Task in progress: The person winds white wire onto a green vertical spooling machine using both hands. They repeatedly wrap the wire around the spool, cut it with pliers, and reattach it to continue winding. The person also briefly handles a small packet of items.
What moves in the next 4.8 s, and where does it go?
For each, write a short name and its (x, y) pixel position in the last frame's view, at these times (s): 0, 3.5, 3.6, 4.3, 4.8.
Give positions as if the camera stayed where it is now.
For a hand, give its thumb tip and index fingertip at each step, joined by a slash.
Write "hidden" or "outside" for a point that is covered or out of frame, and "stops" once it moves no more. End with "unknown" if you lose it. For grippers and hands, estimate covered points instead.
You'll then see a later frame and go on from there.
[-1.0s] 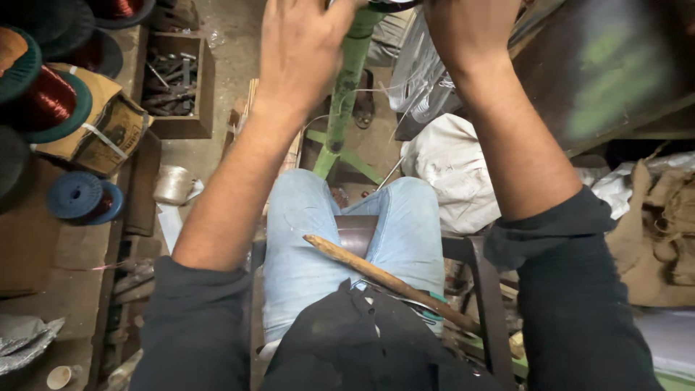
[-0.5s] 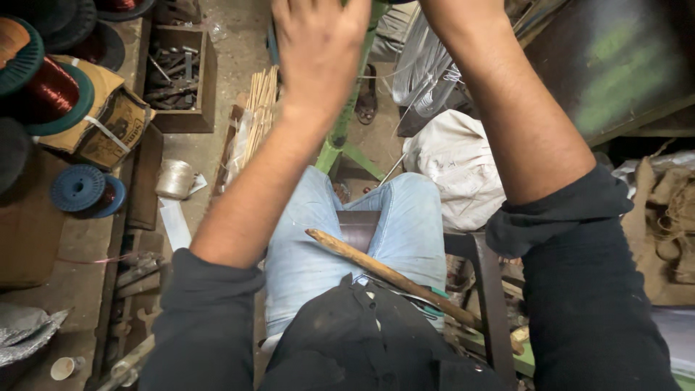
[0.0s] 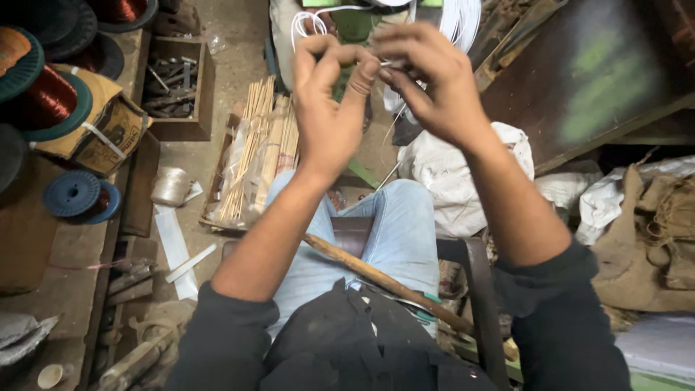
thin white string: (380, 63) (368, 69) (390, 67) (392, 54) (392, 35)
right hand: (401, 71)/(396, 54) (359, 139)/(359, 135) (372, 139)/(372, 139) (395, 91)/(382, 66) (392, 97)/(392, 78)

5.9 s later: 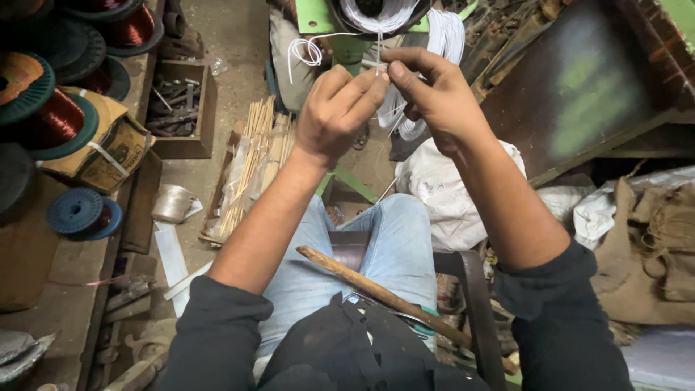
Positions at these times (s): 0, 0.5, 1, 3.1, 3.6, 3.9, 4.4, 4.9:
thin white string: (379, 59) (380, 59) (352, 61) hidden hidden hidden (357, 64) (372, 79)
dark metal pliers: (391, 312) (391, 312) (391, 312) (385, 313) (428, 290) (435, 218) (382, 99) (381, 82)
left hand: (371, 94)/(383, 74) (370, 97)/(378, 82) (329, 81)/(321, 86) unknown
right hand: (394, 66)/(385, 58) (393, 65)/(395, 56) outside (417, 338)/(414, 319) (448, 303)/(438, 290) (461, 231)/(428, 216) (401, 111)/(375, 109) (396, 82)/(371, 86)

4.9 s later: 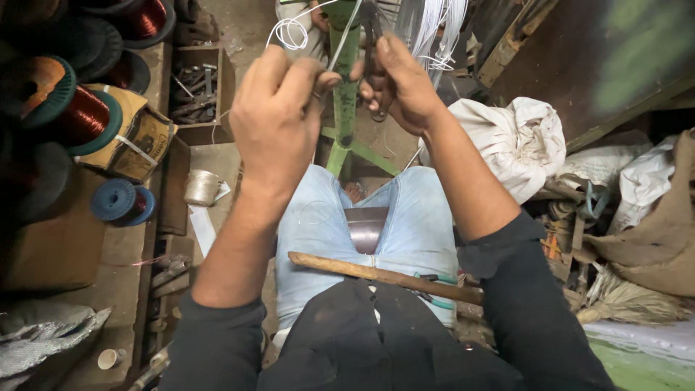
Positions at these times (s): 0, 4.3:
dark metal pliers: (369, 43) (358, 272)
wooden stick: (384, 276) (370, 254)
loose white wire end: (290, 33) (272, 89)
left hand: (327, 74)/(317, 72) (375, 43)/(361, 24)
right hand: (386, 42)/(362, 50) (379, 273)/(368, 262)

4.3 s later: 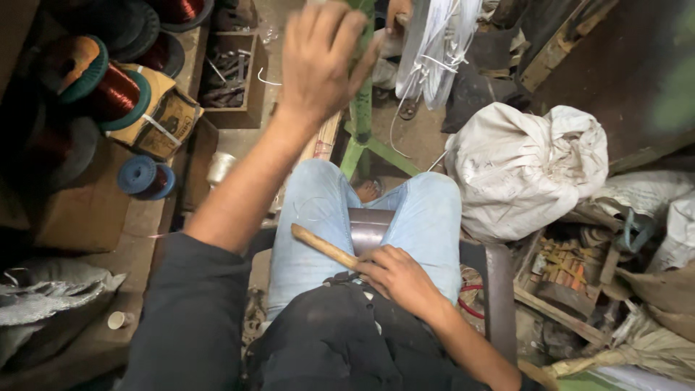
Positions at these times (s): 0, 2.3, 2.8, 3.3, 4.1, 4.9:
wooden stick: (353, 262) (339, 253) (337, 250) (371, 279) stops
small colorful packet: hidden hidden hidden outside (398, 223) (397, 229)
loose white wire end: (268, 80) (305, 79) stops
right hand: (366, 282)/(356, 268) (351, 267)/(348, 256) (349, 265)/(346, 255) (369, 258)/(366, 239) (394, 237)/(406, 209) (403, 230)/(402, 222)

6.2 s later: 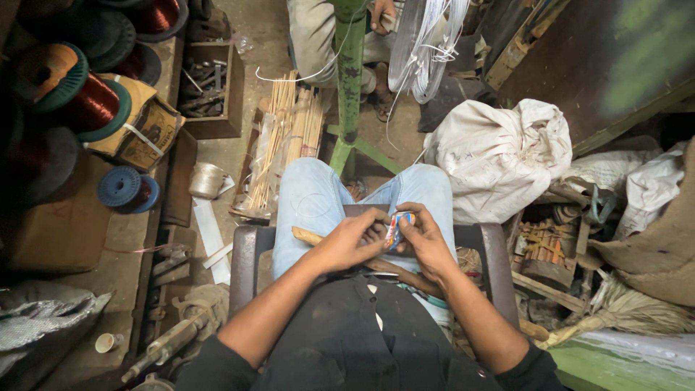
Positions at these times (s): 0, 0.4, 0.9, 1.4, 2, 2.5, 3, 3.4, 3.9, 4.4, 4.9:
small colorful packet: (396, 227) (396, 214) (416, 225) hidden hidden hidden (442, 212) (430, 222) (503, 255) outside outside
left hand: (383, 241)/(385, 223) (378, 234)/(387, 220) (386, 247)/(393, 228) (443, 260)/(442, 232) (451, 232)/(454, 212) (438, 234)/(445, 212) (393, 220)/(385, 180) (388, 243)/(406, 228) (388, 240)/(381, 219) (383, 231)/(383, 207) (381, 226)/(381, 204)
right hand: (404, 221)/(401, 210) (420, 211)/(409, 208) (440, 219)/(427, 216) (424, 258)/(420, 226) (425, 227)/(417, 203) (420, 211)/(412, 201) (471, 216)/(454, 206) (427, 241)/(447, 212) (511, 236)/(520, 233) outside unknown

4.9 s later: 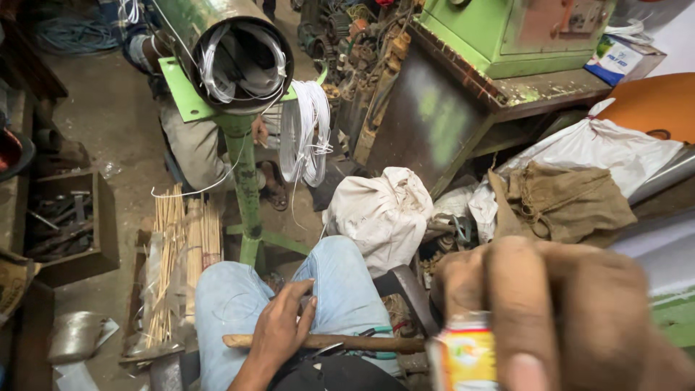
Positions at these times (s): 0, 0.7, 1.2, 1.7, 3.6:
small colorful packet: (467, 358) (403, 320) (334, 310) (333, 316) hidden
left hand: (314, 302)/(309, 281) (306, 298)/(298, 278) (323, 326)/(316, 303) (318, 317)/(322, 298) unknown
right hand: (645, 376)/(615, 390) (424, 317)/(410, 304) (329, 321)/(333, 314) (343, 307)/(331, 300) (324, 321)/(317, 308)

